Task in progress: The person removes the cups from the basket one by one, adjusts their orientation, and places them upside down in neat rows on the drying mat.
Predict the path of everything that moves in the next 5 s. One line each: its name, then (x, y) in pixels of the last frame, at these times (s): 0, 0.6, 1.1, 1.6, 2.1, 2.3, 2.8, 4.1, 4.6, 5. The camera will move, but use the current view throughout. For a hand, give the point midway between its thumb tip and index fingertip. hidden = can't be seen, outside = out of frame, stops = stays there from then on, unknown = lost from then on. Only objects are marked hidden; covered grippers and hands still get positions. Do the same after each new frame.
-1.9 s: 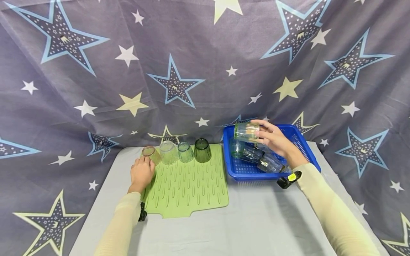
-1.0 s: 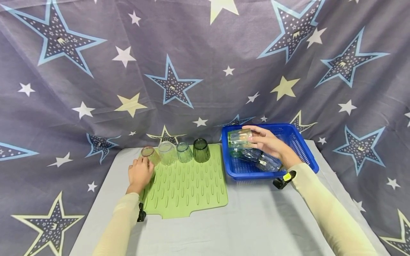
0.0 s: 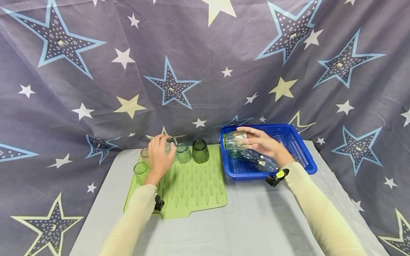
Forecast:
light green glass cup: (235, 140) (229, 140) (228, 139) (229, 139) (227, 141) (224, 143) (209, 147) (164, 171) stops
left hand: (167, 140) (212, 132) (222, 130) (222, 129) (221, 130) (220, 132) (208, 136) (169, 157) (167, 160) (166, 161)
right hand: (235, 135) (228, 134) (228, 134) (227, 134) (226, 135) (226, 134) (231, 137) (248, 147) (244, 148) (241, 148)

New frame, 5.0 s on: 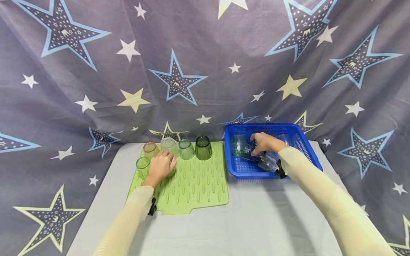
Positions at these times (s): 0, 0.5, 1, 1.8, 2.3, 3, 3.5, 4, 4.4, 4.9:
right hand: (245, 146) (243, 148) (242, 148) (238, 154) (240, 154) (246, 152) (244, 150) (244, 150) (245, 149) (249, 144)

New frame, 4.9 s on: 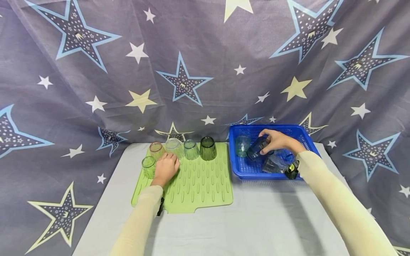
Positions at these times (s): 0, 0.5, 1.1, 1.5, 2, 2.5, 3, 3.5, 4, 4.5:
tall smoky gray glass cup: (258, 146) (254, 137) (249, 132) (244, 134) (241, 136) (241, 136) (241, 137) (239, 137) (237, 138) (236, 139)
left hand: (172, 158) (172, 158) (172, 158) (172, 159) (172, 158) (173, 159) (175, 160) (185, 144) (215, 130) (227, 125)
right hand: (253, 144) (257, 134) (254, 130) (250, 131) (247, 132) (246, 132) (246, 133) (245, 132) (240, 134) (239, 134)

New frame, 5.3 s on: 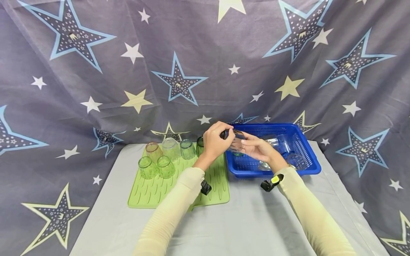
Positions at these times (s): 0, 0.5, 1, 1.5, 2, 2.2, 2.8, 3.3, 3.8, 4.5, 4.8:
tall smoky gray glass cup: (233, 139) (230, 140) (216, 147) (206, 152) (195, 162) (192, 165) (189, 165) stops
left hand: (227, 129) (226, 130) (214, 136) (204, 144) (195, 150) (193, 152) (189, 153) stops
right hand: (230, 136) (231, 137) (236, 130) (234, 132) (234, 141) (234, 143) (233, 143) (232, 144) (232, 145) (234, 149) (234, 149)

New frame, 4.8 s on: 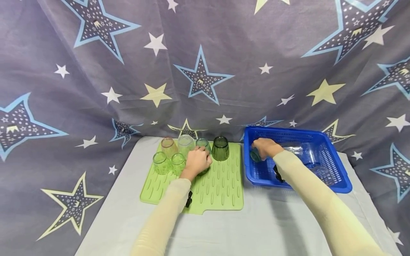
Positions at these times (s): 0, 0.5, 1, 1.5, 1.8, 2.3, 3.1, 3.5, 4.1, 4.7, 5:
pale green translucent cup: (257, 153) (258, 152) (262, 148) (265, 142) (263, 140) (261, 141) (256, 146) (254, 147) (250, 149) (246, 150) (247, 152)
left hand: (203, 155) (203, 155) (203, 155) (202, 156) (202, 156) (202, 156) (202, 156) (203, 155) (211, 147) (243, 137) (252, 139)
right hand: (252, 153) (252, 153) (256, 147) (258, 137) (258, 136) (257, 138) (251, 143) (250, 144) (246, 145) (242, 145) (242, 146)

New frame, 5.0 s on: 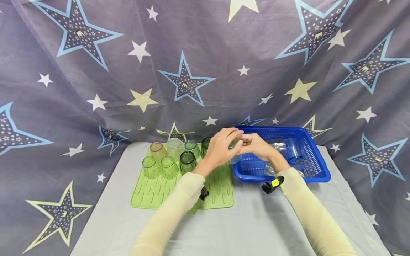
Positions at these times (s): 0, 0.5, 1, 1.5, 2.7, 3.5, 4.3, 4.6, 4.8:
pale green translucent cup: (233, 149) (232, 151) (229, 151) (224, 151) (208, 163) hidden hidden hidden hidden
left hand: (236, 137) (236, 138) (232, 137) (225, 137) (210, 151) (211, 156) stops
right hand: (228, 144) (228, 148) (226, 147) (231, 142) (254, 137) (261, 141) (264, 143) stops

